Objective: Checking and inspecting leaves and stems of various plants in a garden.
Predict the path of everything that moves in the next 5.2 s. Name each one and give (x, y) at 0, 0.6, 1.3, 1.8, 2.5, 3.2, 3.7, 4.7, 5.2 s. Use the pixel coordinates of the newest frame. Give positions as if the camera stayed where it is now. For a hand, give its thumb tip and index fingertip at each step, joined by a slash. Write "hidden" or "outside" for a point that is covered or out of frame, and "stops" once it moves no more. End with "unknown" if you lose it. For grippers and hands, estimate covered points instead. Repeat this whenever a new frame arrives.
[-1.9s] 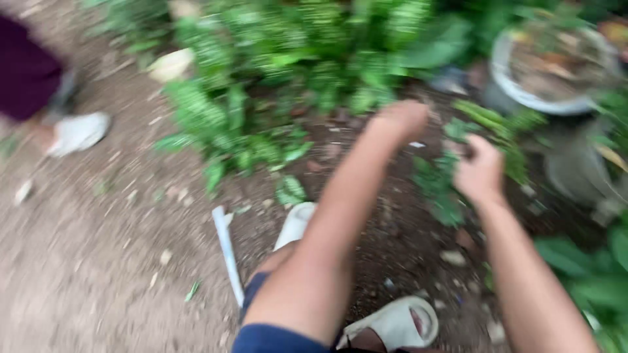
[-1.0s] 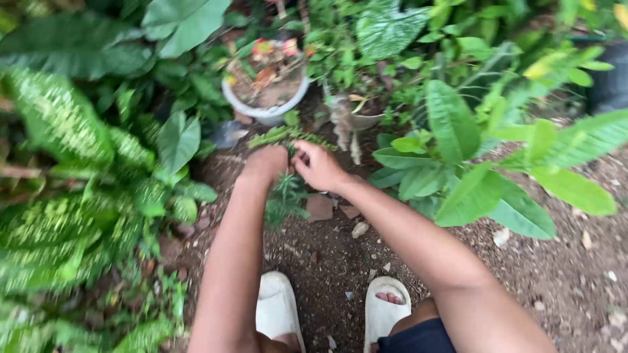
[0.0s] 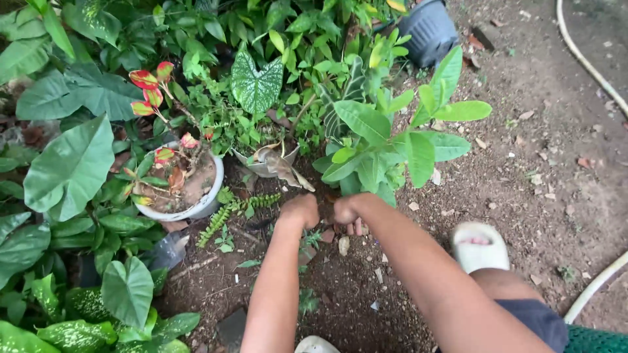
long dry brown stem: hidden hidden hidden hidden (353, 34) (321, 98) (321, 98) (308, 113) (296, 89)
left hand: (309, 216)/(309, 210) (388, 225)/(387, 205) (421, 171)/(415, 173) (352, 82)/(347, 72) (346, 59)/(341, 60) (375, 92)/(376, 86) (372, 93)/(373, 80) (295, 120)/(297, 117) (276, 110)/(274, 107)
right hand: (333, 217)/(342, 228) (358, 192)/(358, 190) (386, 180)/(377, 177) (394, 165)/(388, 166) (429, 129)/(426, 130) (402, 104)/(393, 95) (415, 109)/(404, 101) (441, 134)/(435, 130) (439, 135)/(433, 130)

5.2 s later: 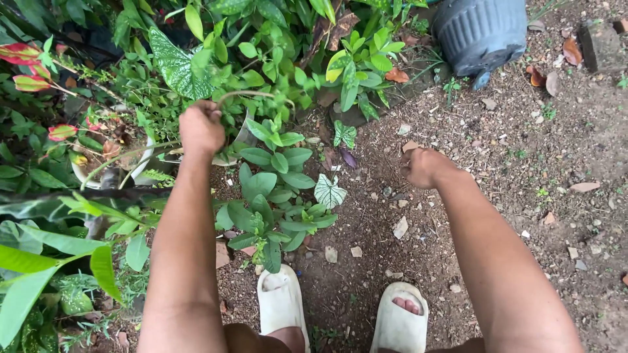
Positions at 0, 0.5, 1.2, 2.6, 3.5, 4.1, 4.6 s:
long dry brown stem: (241, 94) (232, 81) (223, 63) (364, 100) (413, 138) (400, 135) (357, 145)
left hand: (219, 113)/(218, 110) (207, 111)/(208, 110) (210, 97)/(213, 97) (360, 94)/(362, 91) (415, 322)/(441, 335) outside (341, 147)/(347, 121)
right hand: (406, 170)/(405, 160) (405, 169)/(406, 159) (406, 166)/(403, 157) (410, 114)/(406, 111) (427, 121)/(428, 108) (414, 129)/(418, 118) (372, 140)/(375, 120)

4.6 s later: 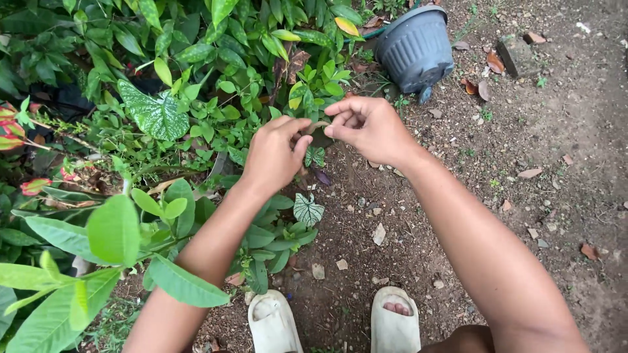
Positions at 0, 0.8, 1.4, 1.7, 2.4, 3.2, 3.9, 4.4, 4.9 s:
long dry brown stem: (320, 125) (331, 139) (330, 138) (337, 135) (325, 127) (320, 118) (327, 111) (329, 110) (349, 90)
left hand: (308, 139)/(308, 118) (300, 125)/(305, 114) (304, 123)/(300, 115) (300, 122)/(297, 114) (301, 123)/(298, 118) (306, 122)/(304, 114) (319, 132)/(322, 125) (314, 130)/(316, 123) (311, 137)/(312, 130)
right hand: (330, 130)/(329, 116) (327, 127)/(319, 123) (330, 129)/(320, 125) (335, 124)/(327, 114) (332, 135)/(328, 129) (328, 136)/(326, 132) (341, 106)/(343, 100) (344, 105)/(348, 98) (358, 91)/(359, 86)

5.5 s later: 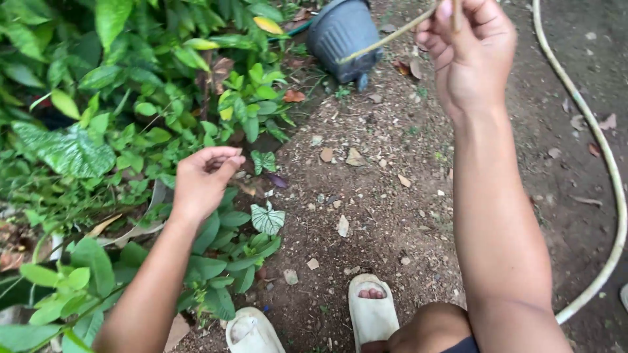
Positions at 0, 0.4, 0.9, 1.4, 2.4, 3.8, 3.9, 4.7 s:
long dry brown stem: (404, 30) (532, 49) outside outside (529, 196) stops
short dry brown stem piece: (241, 176) (244, 181) (248, 191) (248, 192) (250, 170) (263, 126) (261, 128) (254, 135)
left hand: (239, 158)/(240, 151) (238, 168)/(240, 160) (239, 176)/(241, 169) (242, 176)/(243, 169) (245, 160)/(244, 152) (252, 146)/(240, 123) (249, 141)/(235, 120) (249, 140)/(235, 133)
right hand: (445, 3)/(442, 3) (627, 20)/outside outside outside/(612, 69) (370, 74)/(358, 78) (285, 120)/(278, 118) (286, 123)/(279, 123) (268, 139)/(262, 124)

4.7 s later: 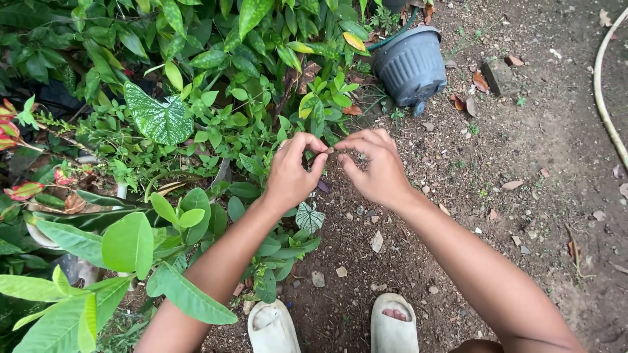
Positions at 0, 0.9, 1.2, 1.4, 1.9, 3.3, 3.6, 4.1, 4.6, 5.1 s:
short dry brown stem piece: (331, 150) (333, 151) (338, 150) (355, 145) (363, 143) hidden hidden hidden hidden hidden
left hand: (323, 154)/(314, 146) (327, 156)/(318, 145) (329, 157)/(320, 147) (322, 162)/(316, 152) (312, 165)/(305, 152) (315, 173)/(307, 159) (307, 169)/(304, 158) (306, 167)/(301, 158) (305, 165)/(300, 159) (305, 166)/(297, 164)
right hand: (343, 156)/(340, 142) (340, 158)/(340, 151) (345, 150)/(343, 145) (360, 137)/(358, 130) (371, 128)/(366, 121) (336, 168)/(335, 157) (345, 173)/(341, 162) (348, 168)/(349, 166) (350, 160)/(364, 163) (327, 168)/(326, 163)

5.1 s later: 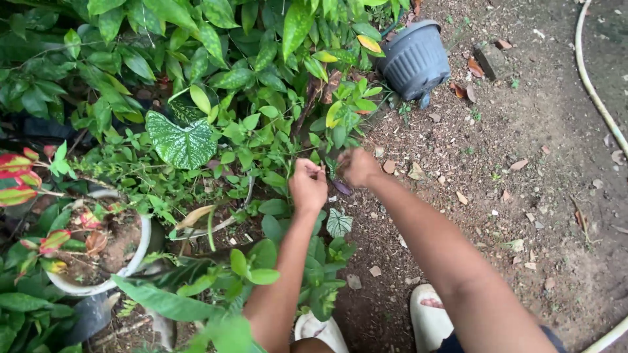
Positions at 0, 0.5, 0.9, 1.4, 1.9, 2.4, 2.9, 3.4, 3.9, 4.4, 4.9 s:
green leaf on thin twig: hidden hidden hidden hidden (419, 23) (403, 39) (417, 37) (420, 47) (432, 38) (433, 42) (458, 33)
left hand: (322, 168)/(314, 167) (327, 166)/(323, 157) (349, 168)/(346, 158) (396, 60)/(393, 45) (417, 10)/outside (391, 27)/(387, 20) (404, 32)/(400, 23) (421, 46)/(420, 37) (434, 38)/(432, 31) (431, 41)/(428, 42) (406, 61)/(406, 53)
right hand: (343, 167)/(342, 163) (357, 169)/(357, 155) (368, 165)/(361, 163) (362, 165)/(365, 169) (365, 174)/(368, 175) (418, 69)/(407, 64) (430, 38)/(427, 27) (423, 44)/(418, 38) (430, 27)/(427, 34) (438, 31)/(437, 36) (460, 16)/(453, 14)

